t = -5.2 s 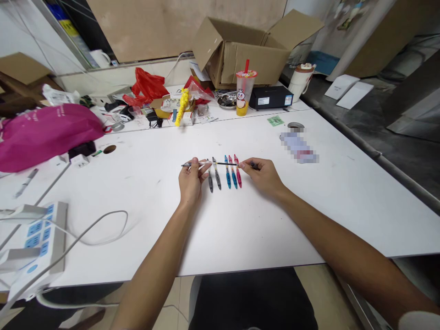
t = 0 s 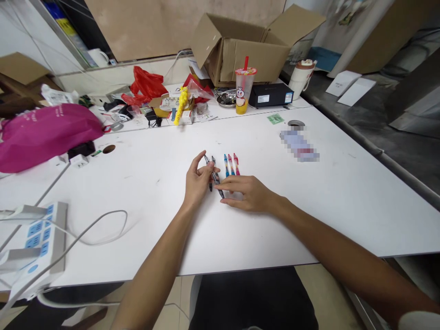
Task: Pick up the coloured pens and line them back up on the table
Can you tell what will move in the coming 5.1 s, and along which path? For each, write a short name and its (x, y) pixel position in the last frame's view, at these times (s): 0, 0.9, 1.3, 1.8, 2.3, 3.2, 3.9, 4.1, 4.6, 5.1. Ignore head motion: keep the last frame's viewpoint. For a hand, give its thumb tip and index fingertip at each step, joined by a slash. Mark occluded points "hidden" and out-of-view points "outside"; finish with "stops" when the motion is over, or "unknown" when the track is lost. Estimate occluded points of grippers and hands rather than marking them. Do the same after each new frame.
black gel pen: (214, 177) (223, 170) stops
black gel pen: (216, 171) (216, 171) (216, 171) (216, 171) (223, 163) (217, 168) (218, 166) (219, 166) (219, 167) (214, 164)
left hand: (215, 161)/(206, 152) (214, 171)/(220, 169) (210, 172)/(216, 164) (210, 173)/(216, 165) (208, 167)/(213, 162) (213, 160)/(211, 162) (212, 160)/(211, 163) (211, 160)/(210, 163) (209, 162)/(213, 165) (199, 165)/(200, 165)
right hand: (224, 201)/(213, 190) (222, 188)/(219, 184) (219, 191)/(213, 182) (219, 184)/(213, 181) (230, 170)/(224, 164) (224, 178)/(226, 184) (231, 169)/(232, 162) (232, 169)/(232, 160) (233, 171)/(231, 173) (238, 161)/(238, 160)

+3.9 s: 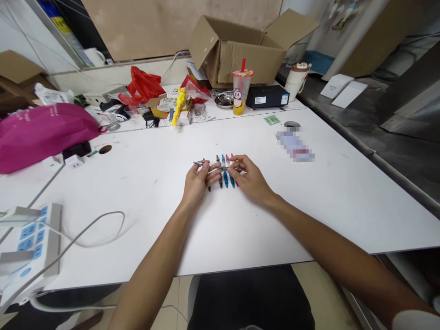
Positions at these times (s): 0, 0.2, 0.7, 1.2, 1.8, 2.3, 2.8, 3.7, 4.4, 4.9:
black gel pen: (216, 167) (216, 167) (217, 167) (211, 164) (203, 164) (208, 163) (191, 160) (213, 165) stops
left hand: (209, 161)/(209, 163) (209, 160)/(208, 164) (207, 163)/(211, 166) (197, 165)/(198, 166) (194, 161)/(195, 163) (199, 158)/(198, 161) (182, 158)/(184, 159) (205, 161)/(205, 162) stops
right hand: (228, 170)/(229, 163) (229, 169)/(230, 161) (231, 171)/(228, 174) (235, 162)/(235, 161) (241, 157)/(241, 158) (233, 163)/(235, 170) (239, 158)/(240, 165) (231, 166)/(235, 173) (235, 167)/(232, 164) (234, 170)/(230, 166)

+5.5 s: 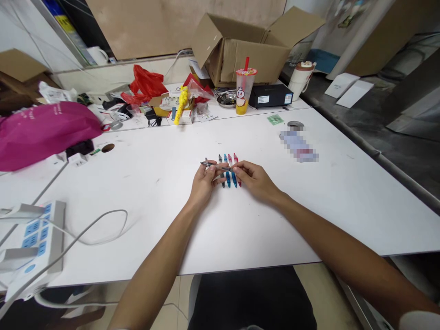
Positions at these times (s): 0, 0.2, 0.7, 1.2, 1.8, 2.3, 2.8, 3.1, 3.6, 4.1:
black gel pen: (223, 167) (221, 168) (222, 169) (219, 170) (218, 172) (217, 179) (218, 180) (215, 177) (216, 180) (216, 169)
left hand: (217, 164)/(215, 165) (215, 163)/(212, 163) (213, 162)/(208, 163) (214, 163)/(209, 162) (215, 164)/(203, 155) (217, 166)/(209, 159) (217, 167)/(209, 159) (216, 165)/(207, 156) (217, 167)/(209, 158) (217, 160)/(213, 148)
right hand: (234, 170)/(233, 174) (234, 171)/(231, 174) (231, 174)/(232, 173) (230, 173)/(232, 183) (228, 177)/(227, 185) (235, 166)/(238, 166) (235, 169)/(236, 167) (235, 169)/(236, 167) (235, 171)/(235, 170) (234, 173)/(234, 173)

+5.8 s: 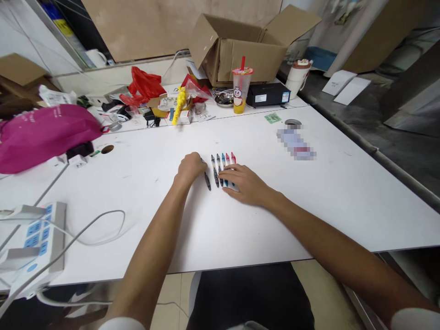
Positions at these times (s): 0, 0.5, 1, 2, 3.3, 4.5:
black gel pen: (206, 175) (205, 181) (205, 182) (207, 169) (213, 164) (216, 164)
left hand: (204, 168)/(203, 167) (203, 171)/(202, 169) (204, 171)/(202, 170) (203, 158)/(198, 160) (208, 155)/(208, 160) (204, 157)/(212, 164)
right hand: (225, 189)/(217, 180) (223, 186)/(218, 185) (224, 186)/(218, 185) (225, 178)/(221, 174) (230, 168)/(225, 167) (231, 168)/(227, 168)

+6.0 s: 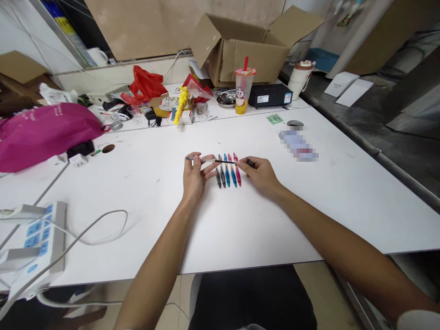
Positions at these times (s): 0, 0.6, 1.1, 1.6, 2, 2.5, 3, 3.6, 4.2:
black gel pen: (212, 161) (196, 160) (199, 161) (216, 165) (212, 162) (217, 164) (223, 167) stops
left hand: (198, 153)/(199, 156) (185, 155)/(190, 155) (188, 154)/(193, 156) (205, 156)/(207, 158) (198, 155)/(200, 158) (202, 155)/(203, 158) (216, 159)/(216, 160) (214, 160)/(210, 162) (214, 160)/(210, 161)
right hand: (237, 162)/(239, 170) (239, 162)/(239, 164) (239, 163)/(238, 163) (233, 168)/(233, 169) (238, 162)/(234, 163) (235, 170)/(230, 166) (232, 171)/(230, 171) (232, 172)/(232, 172) (231, 171)/(230, 178)

